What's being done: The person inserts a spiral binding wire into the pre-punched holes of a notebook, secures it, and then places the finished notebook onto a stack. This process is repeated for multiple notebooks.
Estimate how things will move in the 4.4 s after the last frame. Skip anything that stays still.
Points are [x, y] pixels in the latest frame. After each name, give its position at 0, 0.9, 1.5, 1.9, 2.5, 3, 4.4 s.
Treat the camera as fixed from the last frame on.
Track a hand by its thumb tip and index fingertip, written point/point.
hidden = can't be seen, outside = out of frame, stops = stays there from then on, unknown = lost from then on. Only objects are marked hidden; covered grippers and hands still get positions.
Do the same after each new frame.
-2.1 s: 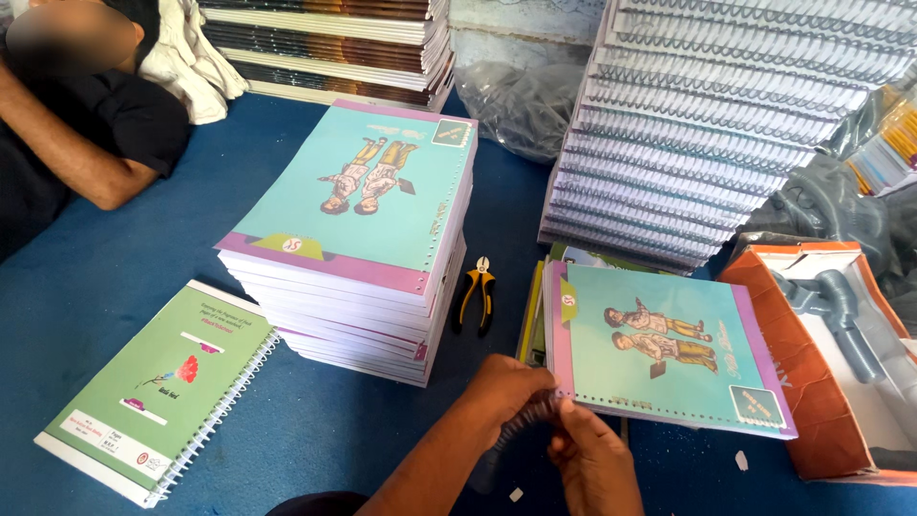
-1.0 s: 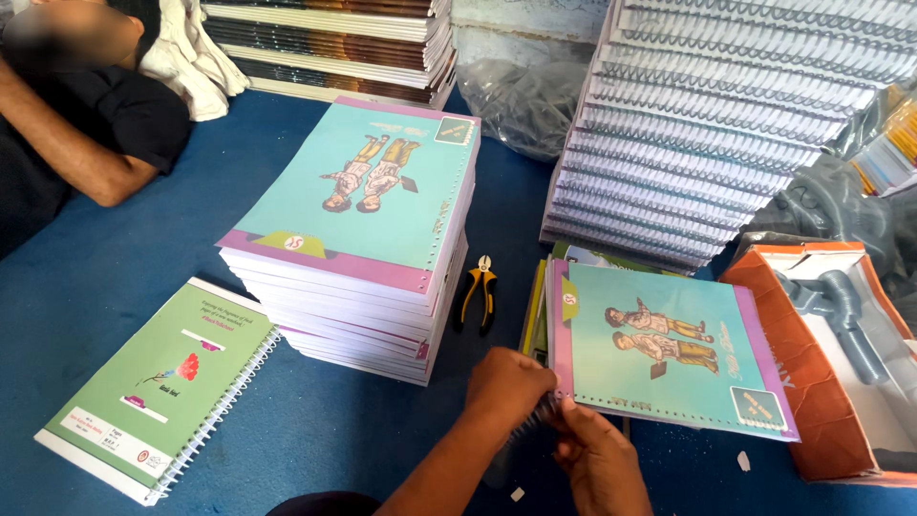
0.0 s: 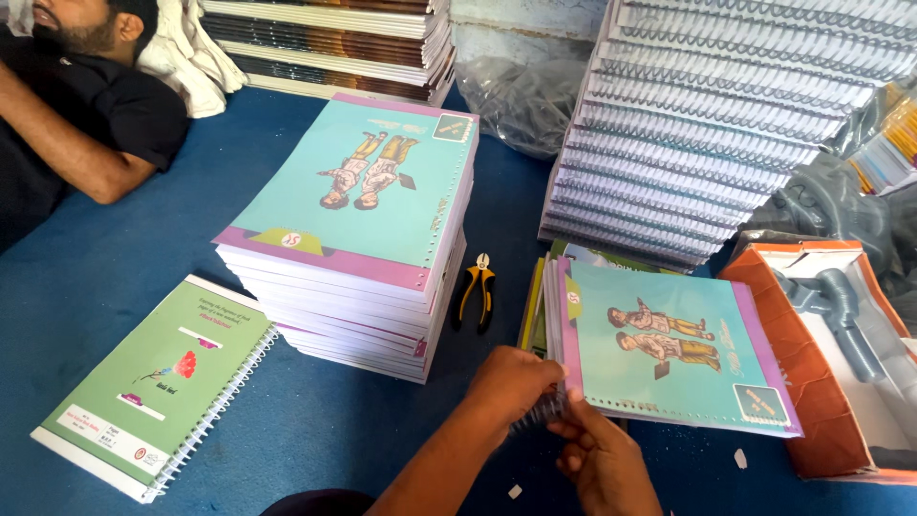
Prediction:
gray spiral binding coil: [521, 424] [521, 443] [530, 458] [534, 455] [539, 448] [541, 450] [533, 454]
left hand: [560, 369]/[554, 389] [560, 388]/[557, 393] [567, 390]/[561, 395] [572, 394]/[564, 404] [573, 394]/[570, 401] [573, 397]/[571, 402] [570, 384]/[567, 397]
right hand: [576, 394]/[565, 403] [580, 406]/[569, 422] [587, 413]/[578, 426] [592, 412]/[582, 423] [594, 410]/[585, 418] [596, 408]/[586, 424] [585, 423]/[576, 432]

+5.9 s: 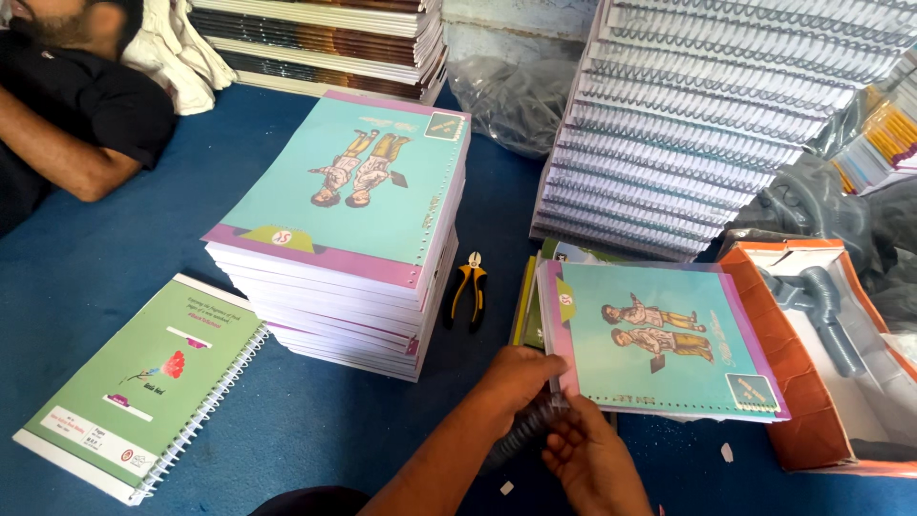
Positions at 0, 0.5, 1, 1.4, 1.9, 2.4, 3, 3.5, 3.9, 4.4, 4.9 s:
teal and purple punched notebook: [659, 337] [659, 336] [651, 334] [641, 341] [639, 337] [626, 323] [630, 301] [640, 268] [645, 264] [649, 269] [646, 272]
gray spiral binding coil: [521, 430] [526, 418] [513, 414] [499, 405] [498, 386] [492, 366] [512, 345] hidden hidden hidden hidden
left hand: [561, 364]/[562, 378] [562, 360]/[559, 372] [551, 354]/[550, 361] [538, 341]/[540, 346] [528, 334]/[531, 340] [515, 321]/[513, 329] [528, 290]/[530, 290] [515, 275]/[514, 254] [541, 264]/[520, 237] [550, 267]/[532, 245] [546, 280]/[531, 249]
right hand: [573, 393]/[559, 412] [570, 390]/[554, 418] [677, 394]/[634, 427] [777, 415]/[729, 430] [777, 368]/[720, 397] [730, 316]/[698, 340] [710, 326]/[696, 314] [707, 315]/[716, 289] [722, 304]/[713, 290] [701, 313]/[712, 295] [700, 321]/[707, 301]

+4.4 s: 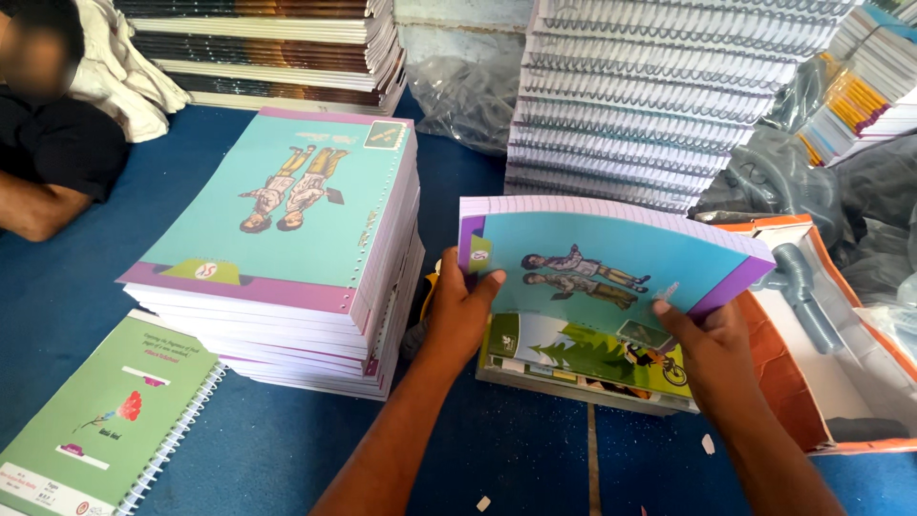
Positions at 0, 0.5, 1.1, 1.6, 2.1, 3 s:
teal and purple punched notebook: [599, 268] [597, 271] [598, 304] [602, 325] [596, 326] [599, 338]
gray spiral binding coil: hidden hidden [480, 420] [480, 420] [480, 420] [467, 472]
left hand: [501, 273]/[483, 251] [499, 287]/[481, 256] [509, 304]/[494, 277] [522, 329]/[495, 308] [520, 337]/[491, 328] [498, 437]/[458, 363]
right hand: [660, 307]/[671, 287] [661, 315]/[669, 293] [673, 318]/[674, 297] [672, 331]/[671, 312] [664, 335]/[708, 292] [618, 371]/[628, 339]

